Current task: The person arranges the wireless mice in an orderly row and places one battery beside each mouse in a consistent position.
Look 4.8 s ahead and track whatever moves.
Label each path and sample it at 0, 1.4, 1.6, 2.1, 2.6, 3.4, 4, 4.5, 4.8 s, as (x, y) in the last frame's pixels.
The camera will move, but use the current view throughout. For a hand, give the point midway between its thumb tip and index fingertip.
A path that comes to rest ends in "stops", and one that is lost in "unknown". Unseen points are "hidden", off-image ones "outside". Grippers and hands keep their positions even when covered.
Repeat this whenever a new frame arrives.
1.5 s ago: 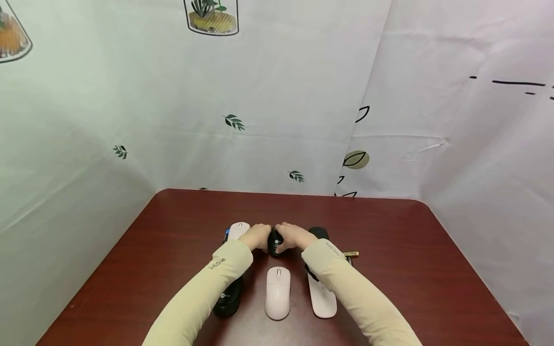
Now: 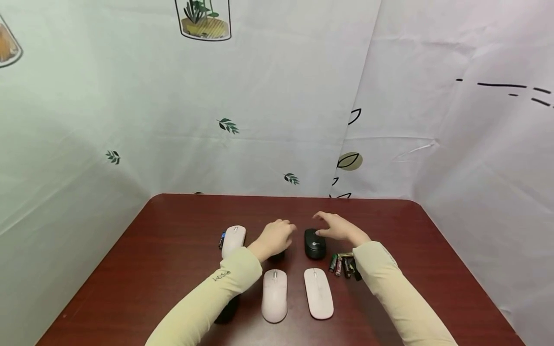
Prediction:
green and black battery: (333, 262) (333, 262) hidden hidden hidden hidden (319, 254) hidden hidden
left hand: (290, 236) (335, 257) (339, 260) (341, 262) unknown
right hand: (312, 228) (345, 232) (345, 232) (345, 232) (340, 233) (329, 232) (315, 233) (304, 241) (305, 246)

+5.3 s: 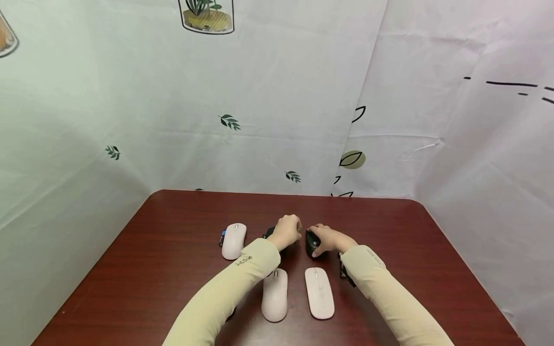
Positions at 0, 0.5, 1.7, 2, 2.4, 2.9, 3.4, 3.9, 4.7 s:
left hand: (298, 235) (301, 239) (301, 242) (301, 240) (301, 241) (301, 241) (312, 240) (317, 241) (348, 263)
right hand: (308, 245) (307, 246) (307, 248) (307, 247) (307, 247) (308, 246) (323, 236) (336, 233) (360, 234)

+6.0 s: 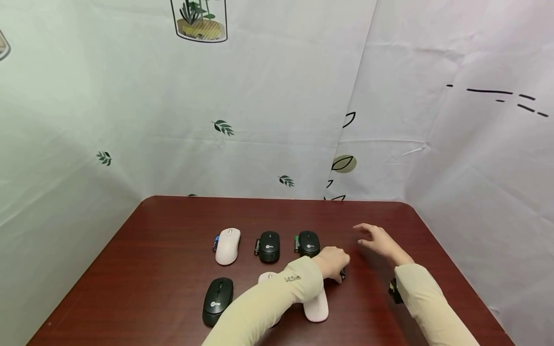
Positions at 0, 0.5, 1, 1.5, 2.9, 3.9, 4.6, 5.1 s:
pink battery: hidden hidden hidden (332, 263) (263, 264) (197, 290) (199, 297) (201, 300)
left hand: (340, 280) (338, 280) (332, 280) (328, 271) (262, 271) (195, 299) (199, 303) (199, 309)
right hand: (355, 237) (351, 238) (341, 241) (327, 241) (273, 258) (212, 305) (210, 310) (211, 311)

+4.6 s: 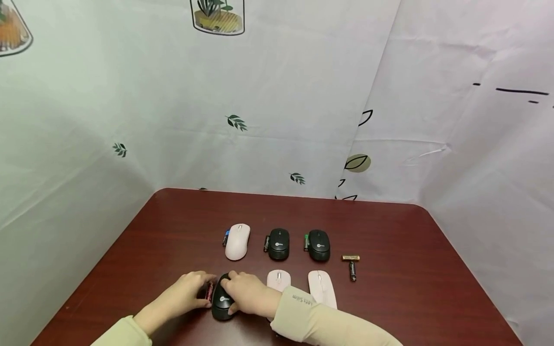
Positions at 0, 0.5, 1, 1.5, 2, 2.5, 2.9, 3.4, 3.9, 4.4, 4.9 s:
left hand: (208, 298) (208, 304) (209, 301) (208, 300) (204, 299) (204, 291) (223, 281) (264, 266) (294, 264) (338, 273) (352, 276)
right hand: (219, 306) (221, 307) (221, 308) (220, 307) (221, 306) (256, 271) (280, 261) (307, 249) (331, 240) (350, 229) (360, 223)

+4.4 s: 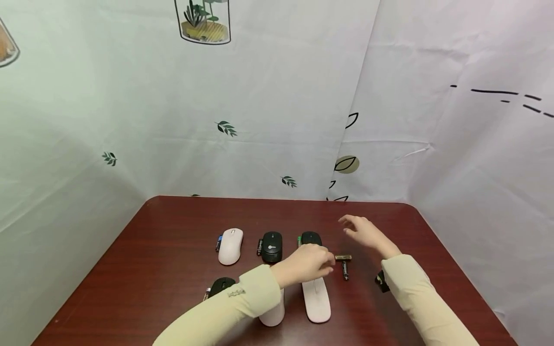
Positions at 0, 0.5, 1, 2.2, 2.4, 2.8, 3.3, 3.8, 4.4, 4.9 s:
black battery: (345, 271) (345, 271) (348, 276) (345, 279) (338, 277) (331, 269) (311, 274) (285, 273) (266, 263) (258, 276)
left hand: (330, 272) (343, 275) (350, 278) (338, 282) (331, 280) (322, 273) (309, 277) (286, 277) (265, 268) (252, 283)
right hand: (340, 228) (350, 222) (351, 221) (346, 223) (344, 223) (336, 225) (322, 227) (304, 237) (280, 262) (267, 296)

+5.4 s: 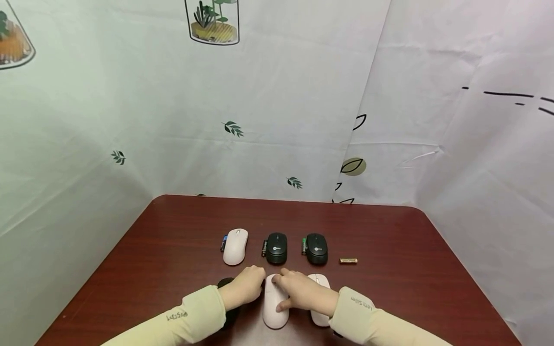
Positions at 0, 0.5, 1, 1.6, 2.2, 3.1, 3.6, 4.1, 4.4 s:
black battery: (262, 282) (262, 286) (262, 291) (260, 290) (261, 301) (261, 301) hidden hidden hidden
left hand: (256, 290) (256, 299) (256, 302) (255, 301) (266, 283) (317, 256) (341, 259) (347, 255) (344, 255)
right hand: (271, 303) (271, 304) (271, 303) (269, 300) (287, 267) (336, 235) (351, 232) (359, 231) (368, 234)

